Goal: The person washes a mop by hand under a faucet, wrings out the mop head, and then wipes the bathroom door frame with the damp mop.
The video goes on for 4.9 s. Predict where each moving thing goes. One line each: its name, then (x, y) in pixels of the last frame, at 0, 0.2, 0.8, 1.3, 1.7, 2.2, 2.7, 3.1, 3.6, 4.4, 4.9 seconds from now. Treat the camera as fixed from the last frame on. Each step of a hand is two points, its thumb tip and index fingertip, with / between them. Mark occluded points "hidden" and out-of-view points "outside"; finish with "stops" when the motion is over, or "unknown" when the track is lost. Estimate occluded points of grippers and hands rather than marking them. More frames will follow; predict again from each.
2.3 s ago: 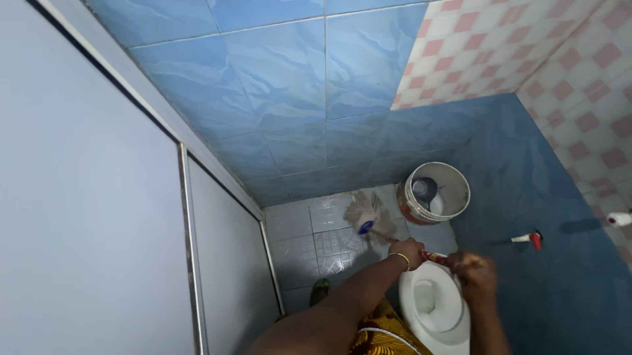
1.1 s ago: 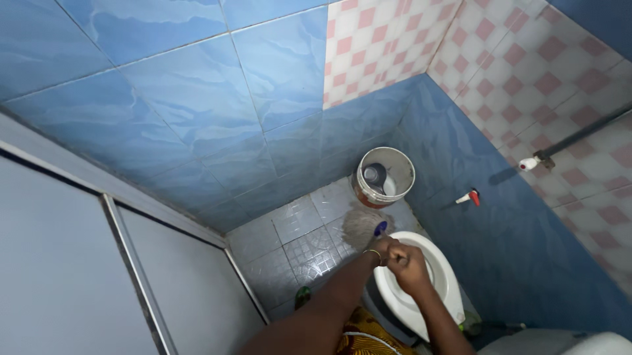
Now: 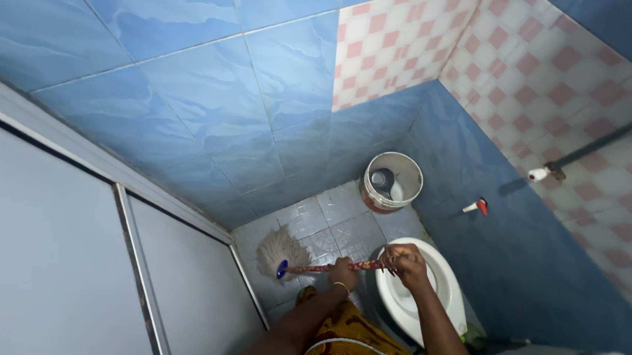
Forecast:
string mop with blue cap and red patterned handle: (285, 269) (308, 268) (393, 238) (317, 248) (306, 238) (345, 193) (301, 211) (352, 222) (405, 220) (311, 211) (359, 341)
left hand: (356, 268)/(352, 265) (368, 260)/(365, 261) (402, 267)/(406, 265) (381, 252)/(374, 251) (367, 238)/(363, 236) (371, 225)/(372, 221) (369, 233)/(365, 231) (398, 249)/(395, 250) (401, 265)/(394, 263) (326, 293)/(325, 286) outside
right hand: (400, 263)/(404, 265) (399, 262)/(410, 265) (385, 286)/(397, 286) (411, 242)/(416, 249) (397, 233)/(401, 238) (352, 208)/(361, 213) (396, 209)/(399, 218) (405, 239)/(410, 247) (383, 256)/(388, 269) (354, 312)/(347, 320) outside

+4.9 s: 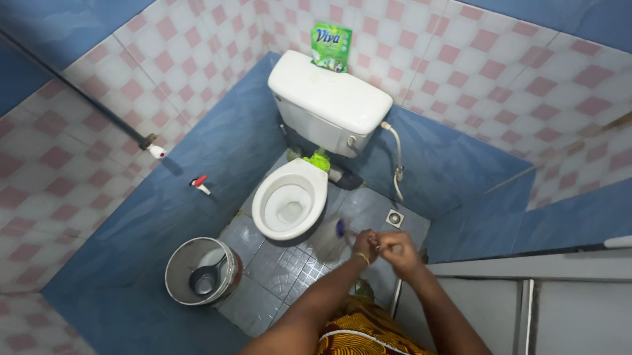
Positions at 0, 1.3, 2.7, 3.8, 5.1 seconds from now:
string mop with blue cap and red patterned handle: (342, 230) (298, 288) (277, 286) (374, 197) (318, 270)
left hand: (381, 239)/(377, 238) (350, 257)/(343, 258) (359, 260)/(349, 266) (372, 248)/(370, 248) (364, 258)/(361, 262)
right hand: (382, 252)/(391, 254) (356, 255)/(373, 259) (382, 240)/(382, 247) (347, 258)/(357, 257) (359, 260)/(375, 270)

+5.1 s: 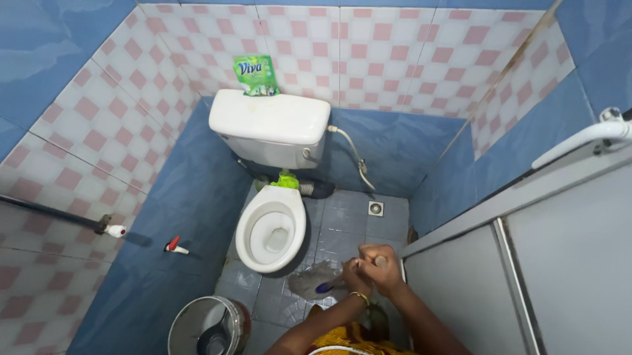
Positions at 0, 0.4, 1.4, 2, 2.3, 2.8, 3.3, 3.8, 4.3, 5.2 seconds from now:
string mop with blue cap and red patterned handle: (326, 287) (359, 241) (212, 327) (173, 313) (185, 294) (184, 288) (179, 290) (166, 304) (206, 330) outside
red faucet handle: (174, 244) (174, 244) (174, 244) (174, 244) (174, 244) (166, 254) (169, 251) (177, 253) stops
left hand: (364, 258)/(363, 263) (391, 247)/(387, 245) (250, 298)/(252, 298) (214, 294)/(211, 289) (173, 289)/(177, 287) (173, 286)/(173, 288) (173, 300)/(173, 300) (183, 290)/(183, 290) (268, 295)/(261, 299) (289, 298)/(289, 308)
right hand: (360, 262)/(377, 266) (367, 259)/(384, 259) (245, 353)/(259, 334) (157, 349)/(171, 336) (167, 263)/(171, 263) (159, 264)/(163, 258) (160, 257)/(171, 252) (154, 258)/(151, 260) (227, 333)/(247, 336) outside/(284, 352)

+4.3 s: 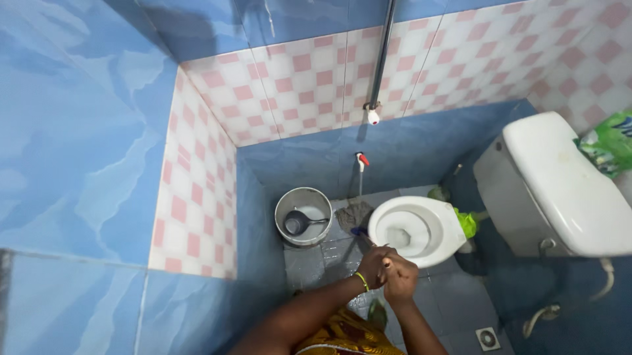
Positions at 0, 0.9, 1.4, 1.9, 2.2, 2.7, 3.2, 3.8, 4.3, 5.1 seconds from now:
string mop with blue cap and red patterned handle: (359, 232) (365, 275) (357, 270) (358, 274) (362, 288) (356, 265) (364, 286) (372, 299) (368, 308) hidden
left hand: (401, 268)/(393, 262) (418, 294)/(406, 297) (406, 246)/(403, 245) (397, 263)/(398, 250) (416, 260)/(410, 256) (390, 262)/(383, 237) (361, 278)/(353, 278) (409, 231)/(441, 199) (441, 219)/(438, 217) (494, 234)/(496, 224)
right hand: (386, 258)/(383, 275) (392, 324)/(408, 324) (408, 262)/(414, 269) (400, 268)/(406, 279) (417, 272)/(426, 288) (399, 259)/(400, 266) (417, 246)/(421, 255) (420, 220)/(409, 226) (427, 197)/(412, 199) (464, 191)/(451, 205)

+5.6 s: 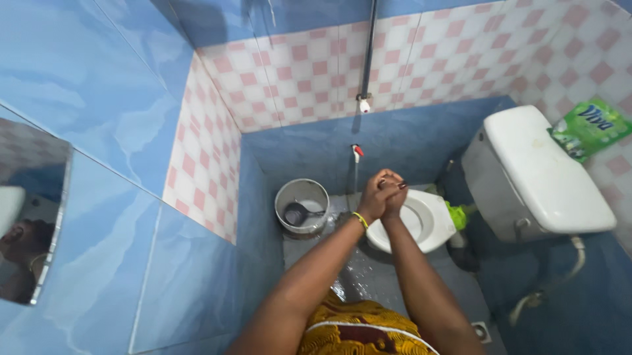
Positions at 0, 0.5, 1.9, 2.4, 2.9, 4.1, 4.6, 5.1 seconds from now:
string mop with blue cap and red patterned handle: hidden (355, 228) (347, 212) hidden hidden (348, 218) (345, 215) (342, 214)
left hand: (398, 183)/(400, 178) (427, 170)/(427, 163) (432, 171)/(426, 161) (433, 161)/(432, 149) (404, 186)/(402, 178) (453, 170)/(447, 157) (435, 159)/(430, 147) (398, 188)/(393, 182)
right hand: (383, 178)/(379, 182) (426, 164)/(421, 168) (428, 162)/(413, 160) (428, 159)/(413, 156) (387, 171)/(379, 175) (460, 164)/(455, 164) (425, 150)/(415, 152) (381, 176)/(375, 180)

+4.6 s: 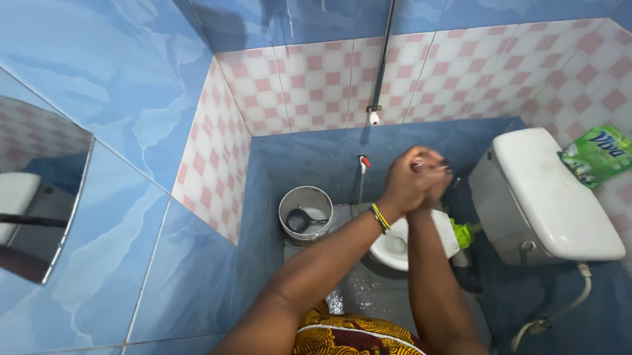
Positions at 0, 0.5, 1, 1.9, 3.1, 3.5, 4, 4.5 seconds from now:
string mop with blue cap and red patterned handle: (349, 225) (346, 223) (350, 222) (349, 210) (351, 239) (352, 247) (355, 255) (349, 233)
left hand: (441, 174)/(436, 162) (403, 201)/(399, 195) (441, 185)/(439, 172) (483, 216)/(468, 198) (393, 283)/(390, 279) (384, 300)/(380, 297) (373, 297)/(367, 293) (379, 251)/(374, 252)
right hand: (431, 165)/(422, 166) (387, 188)/(380, 191) (435, 171)/(422, 173) (448, 198)/(432, 204) (393, 270)/(391, 284) (368, 295)/(373, 303) (345, 296)/(357, 298) (360, 237)/(361, 246)

